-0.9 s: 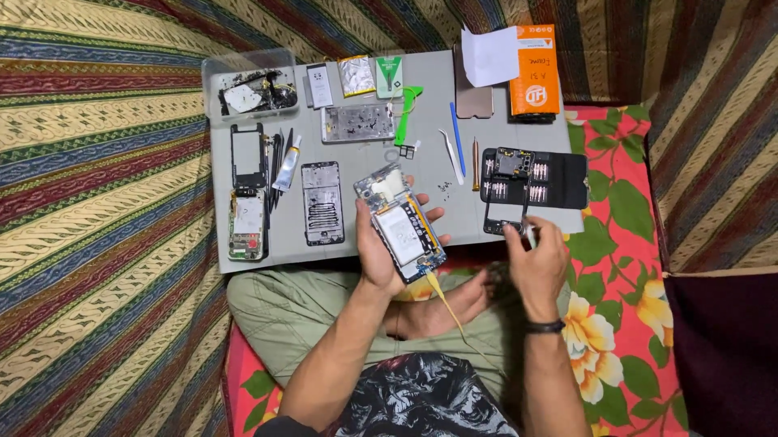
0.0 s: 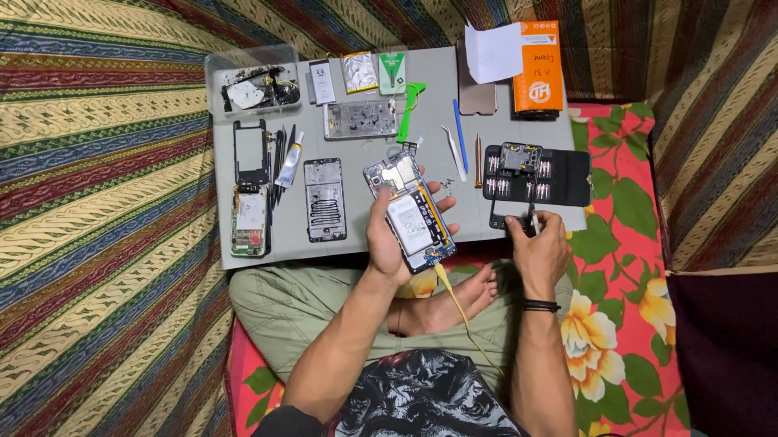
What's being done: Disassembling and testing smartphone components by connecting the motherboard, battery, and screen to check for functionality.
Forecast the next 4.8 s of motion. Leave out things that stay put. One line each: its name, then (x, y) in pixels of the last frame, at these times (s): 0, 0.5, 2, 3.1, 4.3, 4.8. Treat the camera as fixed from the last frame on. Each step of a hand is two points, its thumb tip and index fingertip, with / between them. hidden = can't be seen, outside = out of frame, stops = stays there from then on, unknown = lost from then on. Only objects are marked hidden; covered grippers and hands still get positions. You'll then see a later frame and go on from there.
opened smartphone with exposed battery: (408, 211) (409, 210) (416, 202) (408, 205) (400, 198) (403, 197)
yellow charging cable: (458, 306) (450, 272) (468, 250) hidden (491, 282) (491, 282)
thin metal pry tool: (535, 222) (477, 248) (485, 258) (464, 254) (552, 241) (553, 239)
left hand: (380, 185)/(423, 172) (407, 208)/(426, 186) (457, 248)/(423, 212) (449, 248)/(410, 210) (430, 234)/(404, 196) (431, 240)/(404, 206)
right hand: (509, 221)/(538, 218) (453, 257)/(455, 240) (464, 258)/(471, 250) (451, 252)/(460, 245) (534, 233)/(545, 235) (534, 232)/(542, 236)

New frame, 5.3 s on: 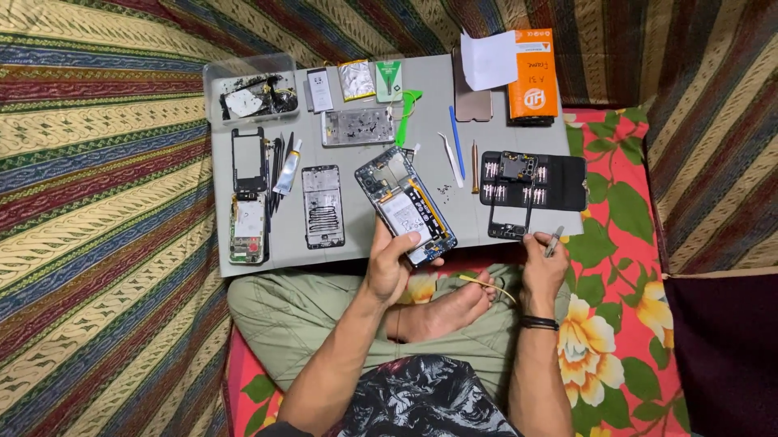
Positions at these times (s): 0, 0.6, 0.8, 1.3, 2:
opened smartphone with exposed battery: (405, 206) (426, 215) (426, 216) (437, 222) (436, 226)
black phone midframe: (512, 194) (516, 212) (542, 206) (464, 203) (433, 218)
thin metal pry tool: (553, 242) (559, 255) (598, 258) (499, 292) (439, 319)
left hand: (416, 234)/(407, 207) (427, 239)/(430, 207) (423, 230)/(430, 204) (418, 223)/(440, 210) (431, 234)/(436, 207)
right hand: (527, 236)/(536, 236) (540, 251)/(541, 247) (575, 249)/(577, 249) (505, 257)/(490, 248) (434, 297)/(434, 286)

